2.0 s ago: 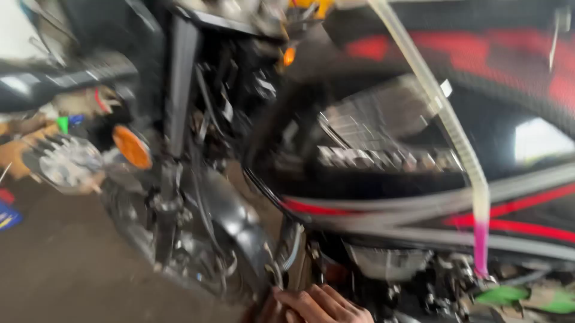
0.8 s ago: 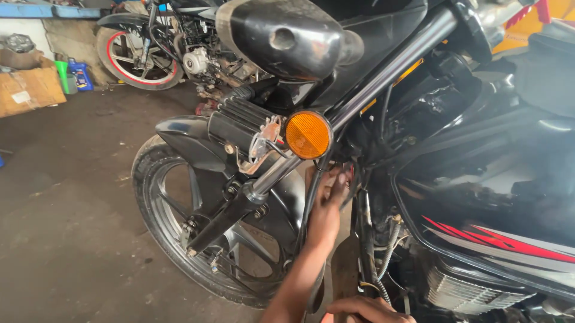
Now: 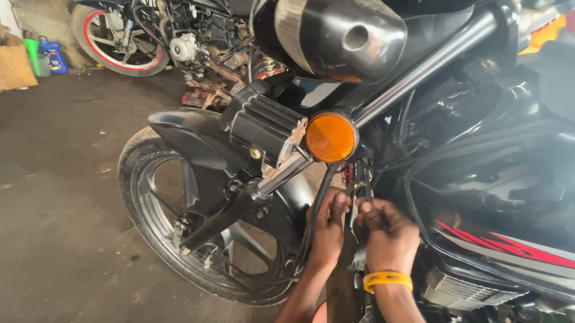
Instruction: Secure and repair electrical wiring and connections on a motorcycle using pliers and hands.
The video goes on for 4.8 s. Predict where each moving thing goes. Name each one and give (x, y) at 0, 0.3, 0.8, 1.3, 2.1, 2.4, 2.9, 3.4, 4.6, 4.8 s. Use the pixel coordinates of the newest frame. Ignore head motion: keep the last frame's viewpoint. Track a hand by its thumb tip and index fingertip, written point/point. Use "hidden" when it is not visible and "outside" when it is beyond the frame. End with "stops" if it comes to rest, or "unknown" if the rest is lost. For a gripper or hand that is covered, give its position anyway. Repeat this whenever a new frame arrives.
black sleeved wire: (351, 197) (351, 197) (354, 196) (346, 199) (358, 204) (356, 202) (356, 202) (350, 203) (343, 214) (349, 202)
left hand: (342, 193)/(346, 200) (348, 178)/(341, 173) (354, 177)/(337, 172) (353, 174)/(353, 167) (359, 179)/(356, 170) (357, 178)/(354, 171) (359, 179)/(354, 169) (356, 169)/(349, 164) (346, 188)/(346, 187) (346, 179)/(345, 175)
right hand: (364, 205)/(361, 203) (354, 211)/(354, 208) (357, 217)/(355, 205) (351, 212)/(353, 201) (354, 231)/(351, 212) (355, 224)/(352, 212) (349, 217)/(348, 206) (359, 206)/(370, 165) (344, 249)/(354, 202) (352, 227)/(355, 198)

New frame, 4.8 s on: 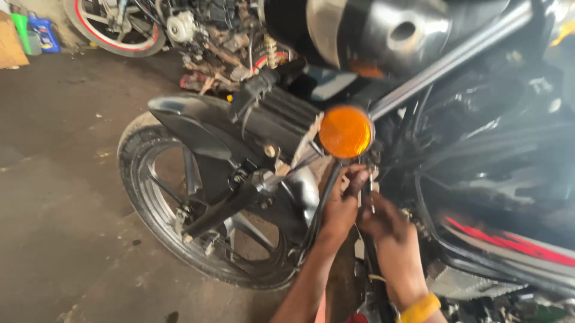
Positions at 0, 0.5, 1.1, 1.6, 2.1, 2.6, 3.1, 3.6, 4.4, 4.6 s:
pink-handled pliers: hidden hidden outside outside outside (396, 229) (396, 234) (396, 233) (403, 224) (404, 223)
black sleeved wire: (364, 196) hidden hidden (342, 205) (389, 210) (394, 188) hidden hidden hidden hidden
left hand: (364, 173)/(362, 168) (360, 161)/(355, 156) outside outside outside/(209, 317) (369, 216)/(376, 216) (375, 180)/(378, 161) (386, 171)/(386, 166) (381, 176)/(388, 165) (382, 176)/(390, 165)
right hand: (365, 221)/(370, 192) (358, 197)/(353, 182) (347, 173)/(341, 169) (326, 242)/(320, 236) (354, 238)/(351, 241) (391, 244)/(381, 215) (389, 258)/(378, 217) (386, 259)/(376, 222) (404, 239)/(389, 216) (403, 241)/(388, 216)

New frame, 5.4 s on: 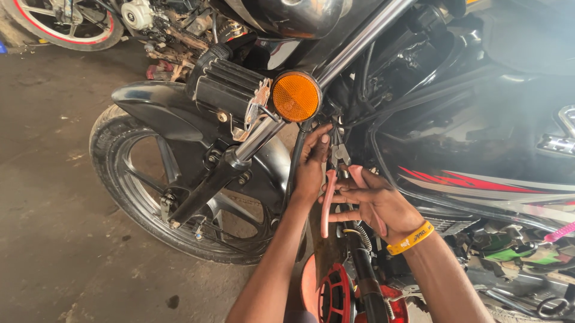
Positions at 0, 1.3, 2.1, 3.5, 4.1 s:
right hand: (347, 191)/(335, 173) (347, 186)/(336, 174) (346, 183)/(337, 172) (344, 173)/(340, 170) (344, 172)/(333, 172)

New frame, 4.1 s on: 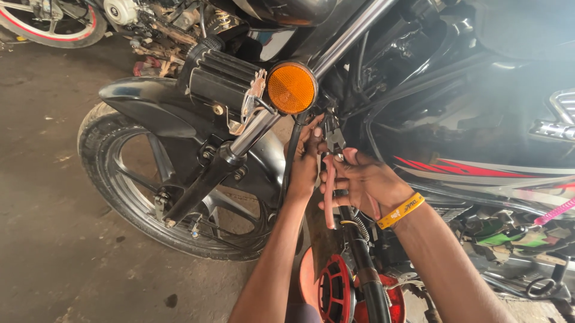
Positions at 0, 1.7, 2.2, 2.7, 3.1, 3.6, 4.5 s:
pink-handled pliers: (338, 161) (335, 168) (337, 159) (348, 167) (356, 168) stops
left hand: (318, 128)/(325, 116) (322, 140)/(326, 120) (332, 129)/(334, 121) (326, 136)/(330, 120) (335, 137)/(339, 126) (344, 129)/(343, 122) (341, 127)/(340, 122)
right hand: (337, 161)/(326, 162) (353, 170)/(333, 158) (336, 158)/(320, 161) (350, 153)/(327, 161) (348, 164)/(336, 164) (343, 171)/(345, 184) (342, 162)/(334, 171)

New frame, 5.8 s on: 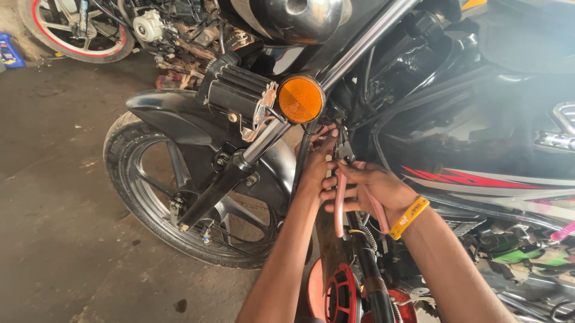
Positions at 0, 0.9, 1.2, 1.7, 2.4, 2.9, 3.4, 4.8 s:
pink-handled pliers: (349, 170) (351, 177) (366, 195) (408, 258) (402, 268) (406, 268) (405, 269) (406, 273)
left hand: (336, 133)/(334, 128) (334, 138)/(335, 126) (338, 128)/(333, 123) (333, 129)/(332, 128) (350, 129)/(343, 128) (346, 129)/(340, 127) (342, 128)/(335, 124) (334, 129)/(332, 129)
right hand: (341, 162)/(330, 172) (342, 168)/(335, 176) (356, 190)/(347, 194) (400, 256)/(373, 240) (379, 265)/(373, 247) (381, 269)/(374, 250) (380, 268)/(375, 250) (383, 272)/(375, 253)

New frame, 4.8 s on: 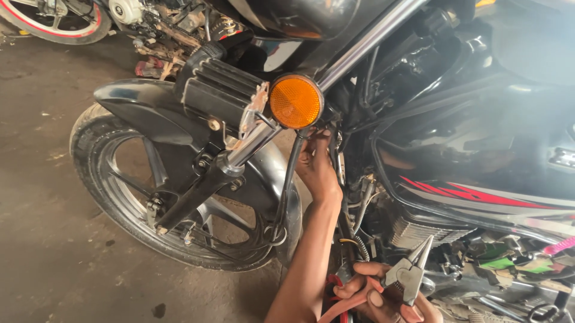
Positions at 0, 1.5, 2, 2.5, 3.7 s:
left hand: (325, 131)/(323, 131) (340, 136)/(338, 128) (323, 153)/(323, 151) (328, 139)/(326, 135) (333, 194)/(329, 201)

